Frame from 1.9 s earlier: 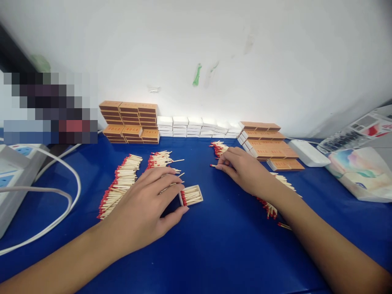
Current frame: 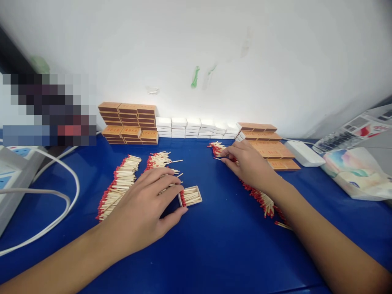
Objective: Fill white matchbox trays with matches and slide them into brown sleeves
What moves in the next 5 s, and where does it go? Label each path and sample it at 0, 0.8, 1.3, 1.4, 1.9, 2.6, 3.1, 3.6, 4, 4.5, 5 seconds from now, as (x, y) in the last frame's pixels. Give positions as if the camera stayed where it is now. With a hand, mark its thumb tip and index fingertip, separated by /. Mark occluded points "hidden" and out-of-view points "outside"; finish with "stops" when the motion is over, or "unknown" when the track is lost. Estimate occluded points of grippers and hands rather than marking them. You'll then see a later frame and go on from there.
red-tipped match: (219, 158) (218, 162) (201, 178) (191, 191) hidden hidden hidden hidden hidden hidden hidden
red-tipped match: hidden hidden hidden hidden hidden (220, 168) (220, 168) (217, 166) (211, 171) (191, 192) hidden
right hand: (224, 158)/(222, 160) (219, 161)/(221, 164) (203, 176)/(206, 180) (197, 186)/(199, 192) (214, 167)/(216, 171) (229, 157)/(230, 160) (223, 160)/(223, 165) (219, 166)/(221, 169) (213, 169)/(217, 175) (192, 191)/(194, 197) (224, 157)/(225, 160)

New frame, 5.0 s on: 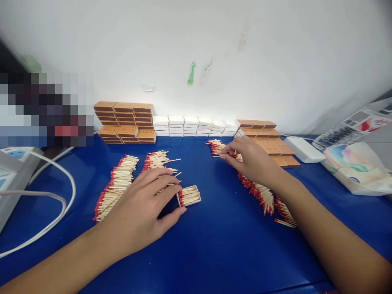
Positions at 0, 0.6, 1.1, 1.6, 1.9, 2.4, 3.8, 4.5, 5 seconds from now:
red-tipped match: hidden hidden hidden (219, 156) (219, 156) (219, 157) (216, 159) (205, 167) (188, 192)
right hand: (223, 154)/(224, 158) (224, 155)/(226, 159) (222, 156)/(224, 158) (221, 156)/(223, 159) (222, 156)/(222, 158) (222, 155)/(219, 155) (217, 158)/(220, 160) (209, 165)/(211, 170) (193, 189)/(194, 194)

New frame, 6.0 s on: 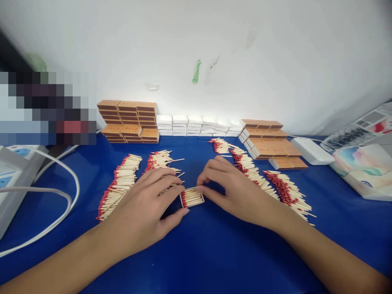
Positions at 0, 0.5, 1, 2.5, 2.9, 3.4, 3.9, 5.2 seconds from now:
red-tipped match: (227, 156) (222, 156) (220, 158) (192, 191) hidden hidden hidden hidden
red-tipped match: hidden hidden hidden hidden hidden (225, 153) (222, 158) (214, 163)
right hand: (201, 182)/(202, 187) (227, 153)/(226, 157) (223, 157)/(228, 161) (195, 189)/(197, 193) (199, 181)/(200, 185) (225, 153)/(221, 154) (223, 157)/(228, 160) (219, 162)/(221, 166)

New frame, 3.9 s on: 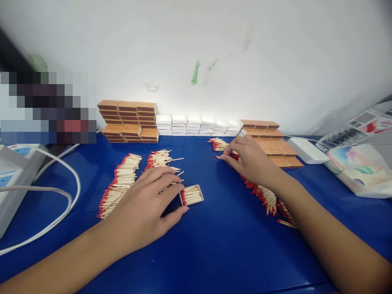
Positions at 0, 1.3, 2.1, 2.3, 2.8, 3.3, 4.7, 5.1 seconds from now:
red-tipped match: (220, 158) (213, 162) (190, 188) hidden hidden hidden hidden hidden
right hand: (222, 156)/(227, 159) (218, 161)/(220, 165) (193, 185)/(193, 190) (192, 186)/(193, 192) (191, 185)/(189, 190) (200, 180)/(201, 184) (197, 188)/(195, 189) (193, 205)/(191, 187)

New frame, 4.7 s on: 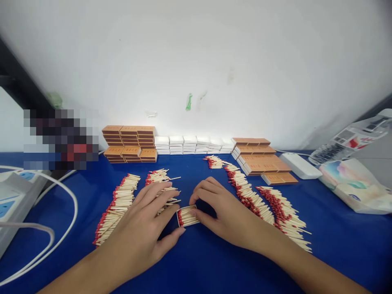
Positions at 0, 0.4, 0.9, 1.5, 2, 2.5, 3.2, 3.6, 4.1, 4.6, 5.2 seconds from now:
white matchbox tray: (188, 216) (188, 216) (197, 196) (201, 189) (205, 185) (200, 191) (198, 200) (198, 201) (198, 201) (199, 203) (195, 198)
brown matchbox sleeve: (132, 151) (132, 151) (132, 151) (130, 151) (147, 158) (175, 199) (175, 203) (175, 203) (174, 202) (175, 205) (173, 200)
left hand: (181, 223)/(182, 211) (179, 222)/(181, 212) (135, 155)/(134, 152) (135, 155)/(129, 148) (151, 168)/(144, 156) (181, 210)/(177, 190) (178, 213)/(177, 192) (178, 214)/(177, 194) (179, 215)/(179, 194) (182, 217)/(179, 194) (183, 212)/(176, 190)
right hand: (195, 209)/(192, 210) (190, 228)/(189, 209) (201, 205)/(202, 196) (204, 199)/(205, 189) (208, 194)/(209, 185) (203, 201)/(206, 190) (203, 213)/(202, 198) (203, 216)/(199, 196) (203, 217)/(193, 197) (201, 215)/(193, 198) (197, 207)/(197, 190)

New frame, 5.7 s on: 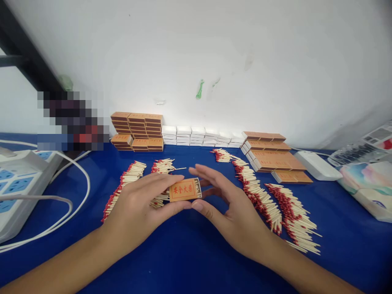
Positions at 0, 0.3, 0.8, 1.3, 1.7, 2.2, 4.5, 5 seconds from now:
brown matchbox sleeve: (183, 190) (181, 189) (257, 142) (277, 175) (274, 173) (271, 173) (274, 175) (274, 175)
left hand: (190, 201)/(185, 179) (189, 200)/(182, 177) (185, 199)/(187, 181) (184, 201)/(188, 191) (185, 206)/(193, 196) (186, 210)/(192, 204) (189, 219)/(194, 215) (190, 218)/(193, 214)
right hand: (192, 200)/(193, 166) (190, 224)/(191, 171) (258, 143)/(254, 140) (275, 176)/(279, 170) (273, 177)/(277, 169) (269, 179)/(283, 175) unknown

